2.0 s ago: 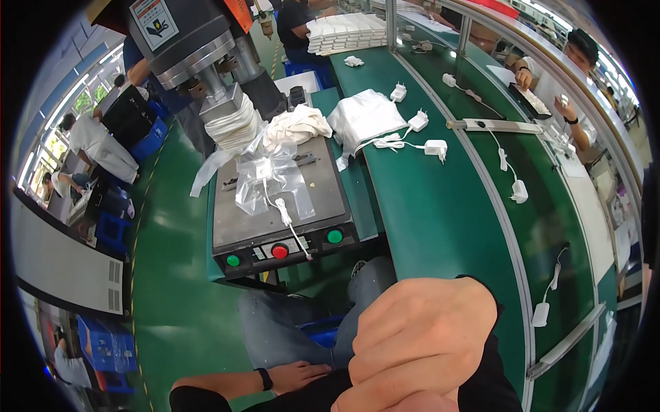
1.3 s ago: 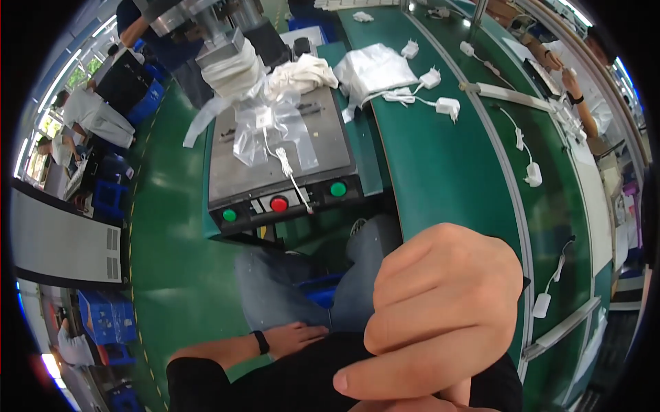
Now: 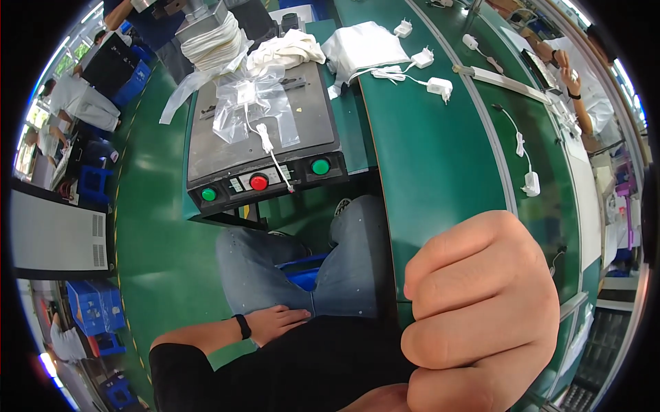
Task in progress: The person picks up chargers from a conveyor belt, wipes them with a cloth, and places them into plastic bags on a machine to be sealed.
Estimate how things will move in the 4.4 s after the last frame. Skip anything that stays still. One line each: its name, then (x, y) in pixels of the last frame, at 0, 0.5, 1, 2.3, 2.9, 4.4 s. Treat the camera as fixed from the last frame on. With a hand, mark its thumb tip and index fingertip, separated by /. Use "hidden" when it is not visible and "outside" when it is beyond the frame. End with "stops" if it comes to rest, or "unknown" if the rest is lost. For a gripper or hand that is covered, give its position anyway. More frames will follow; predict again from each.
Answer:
white charger with cable: (245, 93) (245, 93) (245, 93) (233, 102) (199, 234) (176, 182)
white charger with cable: (544, 286) (544, 286) (544, 286) (356, 97) (263, 92) (249, 93)
white charger with cable: (531, 183) (531, 183) (531, 183) (531, 183) (531, 183) (545, 257)
left hand: (270, 340)/(305, 321) (276, 339)/(306, 320) (287, 323)/(302, 312) (256, 110)/(268, 109) (234, 243)/(240, 239) (201, 161)/(227, 167)
right hand: outside/(425, 373) outside/(434, 368) (402, 349)/(376, 318) (349, 97)/(342, 90) (262, 83)/(271, 80) (532, 266)/(540, 265)

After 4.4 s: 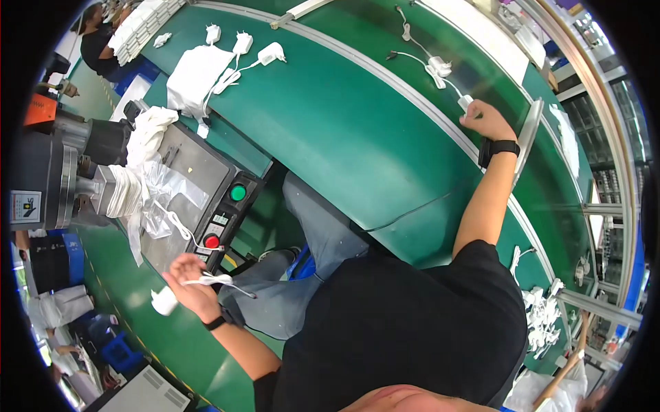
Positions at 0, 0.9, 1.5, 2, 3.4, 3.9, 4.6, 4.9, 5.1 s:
white charger with cable: (164, 301) (169, 323) (202, 332) (199, 326) (186, 334) (204, 337) (196, 334) (200, 343) (177, 324)
white charger with cable: (147, 198) (165, 297) (194, 313) (195, 316) (190, 314) (204, 324) (194, 325) (182, 326) (164, 304)
white charger with cable: (467, 104) (152, 181) (146, 199) (146, 199) (178, 312) (189, 315) (179, 314) (187, 323) (171, 306)
white charger with cable: (438, 67) (438, 67) (438, 67) (438, 67) (156, 175) (155, 186) (150, 198) stops
left hand: (164, 271)/(183, 257) (166, 273)/(168, 251) (194, 291)/(203, 276) (190, 288)/(198, 281) (189, 284)/(192, 275) (198, 288)/(202, 281) (189, 285)/(188, 279) (184, 294)/(185, 285) (172, 270)/(173, 261)
right hand: (464, 118)/(472, 111) (164, 177)/(173, 179) (170, 196)/(169, 183) (309, 77)/(306, 69) (164, 178)/(165, 176) (168, 197)/(159, 179) (201, 245)/(218, 236) (197, 243)/(205, 218) (390, 20)/(385, 8)

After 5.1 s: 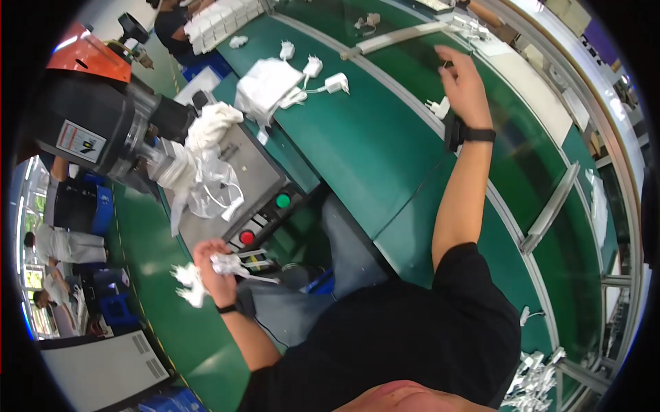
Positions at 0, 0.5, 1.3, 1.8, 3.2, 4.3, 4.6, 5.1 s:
white charger with cable: (194, 295) (179, 235) (202, 301) (208, 304) (224, 321) (226, 323) (235, 327) (235, 327)
white charger with cable: (187, 275) (183, 222) (192, 287) (203, 289) (217, 313) (222, 307) (230, 306) (232, 306)
white charger with cable: (193, 278) (185, 224) (195, 284) (200, 286) (213, 310) stops
white charger with cable: (201, 177) (201, 177) (179, 263) (194, 280) (203, 304) stops
white charger with cable: (439, 107) (462, 56) (291, 167) (246, 204) (211, 170) (256, 229) (260, 235) (260, 236)
left hand: (204, 248)/(208, 242) (203, 206)/(209, 195) (203, 262)/(203, 238) (210, 274)/(215, 254) (226, 281)/(232, 273) (240, 267)/(235, 255) (252, 264)/(237, 253) (253, 265)/(245, 259)
right hand: (440, 72)/(437, 60) (453, 70)/(457, 59) (309, 210)/(288, 166) (262, 248)/(247, 223) (219, 185)/(213, 172) (267, 239)/(255, 237) (273, 248)/(258, 247) (267, 251)/(254, 252)

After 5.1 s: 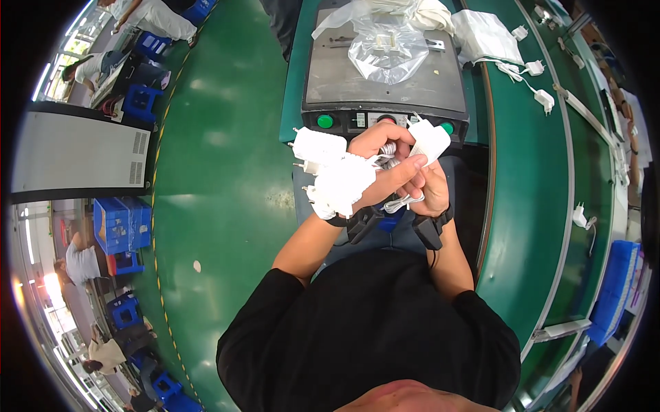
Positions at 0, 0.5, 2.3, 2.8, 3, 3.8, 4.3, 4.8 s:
white charger with cable: (325, 203) (329, 202) (318, 189) (289, 161) (275, 157) (277, 114) (284, 115) (287, 117)
white charger with cable: (344, 178) (352, 176) (294, 167) (296, 145) (281, 141) (276, 86) stops
white charger with cable: (318, 165) (320, 163) (301, 164) (295, 142) (293, 134) (286, 103) stops
white charger with cable: (319, 145) (325, 145) (369, 186) (328, 163) (302, 113) (298, 129) (308, 129) (318, 130)
white charger with cable: (429, 141) (422, 142) (357, 137) (334, 119) (310, 93) (320, 71) (322, 71) (328, 70)
white charger with cable: (579, 216) (579, 216) (579, 216) (579, 216) (579, 266) (571, 217) (563, 188) (563, 188)
left hand: (419, 163)/(413, 149) (416, 160)/(410, 140) (372, 152)/(362, 144) (339, 125)/(344, 121) (305, 104)/(328, 98) (324, 75)/(327, 70) (326, 71)/(324, 67) (333, 71)/(331, 66)
right hand: (425, 160)/(405, 147) (419, 162)/(402, 143) (515, 63)/(509, 60) (579, 272)/(598, 263) (566, 264)/(586, 252) (551, 123)/(552, 110) (429, 21)/(437, 14) (426, 17)/(439, 10)

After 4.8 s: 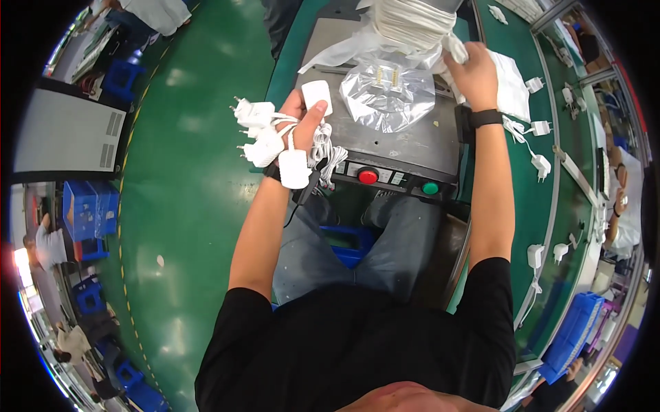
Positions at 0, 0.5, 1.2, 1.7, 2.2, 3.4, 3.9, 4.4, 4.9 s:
white charger with cable: (262, 149) (270, 144) (269, 145) (270, 145) (269, 146) (270, 145) (283, 160) (293, 223) (249, 234)
white charger with cable: (254, 113) (260, 111) (258, 113) (258, 113) (256, 115) (258, 113) (257, 135) (274, 189) (251, 210)
white charger with cable: (259, 129) (259, 129) (259, 130) (257, 130) (256, 131) (257, 132) (258, 152) (265, 195) (262, 184)
white charger with cable: (294, 169) (301, 164) (300, 167) (300, 167) (298, 168) (300, 166) (319, 173) (323, 246) (252, 228)
white charger with cable: (317, 98) (328, 93) (327, 92) (329, 93) (329, 93) (328, 92) (329, 92) (371, 144) (413, 74)
crumpled white cloth: (452, 54) (434, 59) (417, 56) (417, 56) (425, 69) (451, 64) stops
left hand: (322, 102)/(321, 92) (335, 99)/(334, 91) (335, 100)/(333, 92) (337, 100)/(335, 90) (338, 99)/(337, 92) (336, 99)/(333, 89) (345, 110)/(332, 103) (373, 171)/(361, 159) (301, 179)/(317, 190)
right hand: (445, 53)/(461, 48) (423, 61)/(426, 44) (396, 66)/(412, 51) (401, 63)/(411, 54) (423, 53)/(423, 41) (407, 109)/(413, 100) (412, 122)/(420, 115) (385, 137)/(370, 130) (404, 86)/(412, 85)

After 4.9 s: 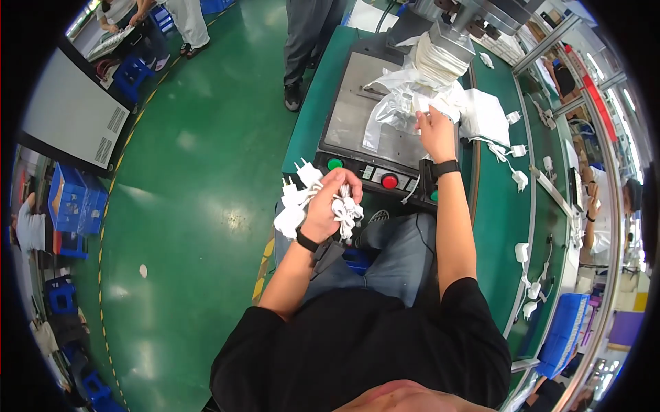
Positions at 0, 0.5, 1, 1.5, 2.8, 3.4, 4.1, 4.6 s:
white charger with cable: (289, 220) (284, 224) (278, 200) (282, 193) (502, 399) (516, 410) hidden hidden
white charger with cable: (294, 198) (280, 212) (275, 189) (280, 182) (502, 399) (516, 410) hidden hidden
white charger with cable: (308, 175) (293, 193) (284, 168) (290, 160) (502, 399) (516, 410) hidden hidden
white charger with cable: (292, 214) (289, 216) (284, 195) (288, 188) (502, 399) (516, 410) hidden hidden
white charger with cable: (423, 105) (404, 98) (407, 103) (407, 103) (407, 103) (407, 103) (366, 165) (330, 182)
white charger with cable: (529, 309) (529, 309) (529, 309) (529, 309) (529, 309) (569, 353) (417, 111) (410, 105)
left hand: (341, 175)/(353, 186) (332, 197)/(340, 203) (328, 170)/(336, 175) (331, 164)/(338, 168) (426, 251)/(433, 247) (382, 97)/(389, 106) (380, 181)/(387, 193) (344, 193)/(352, 205)
right hand: (416, 114)/(420, 114) (402, 114)/(413, 110) (434, 145)/(433, 154) (431, 191)/(427, 201) (514, 386)/(522, 386) (555, 337)/(562, 339) (414, 110)/(420, 107) (411, 101)/(421, 105)

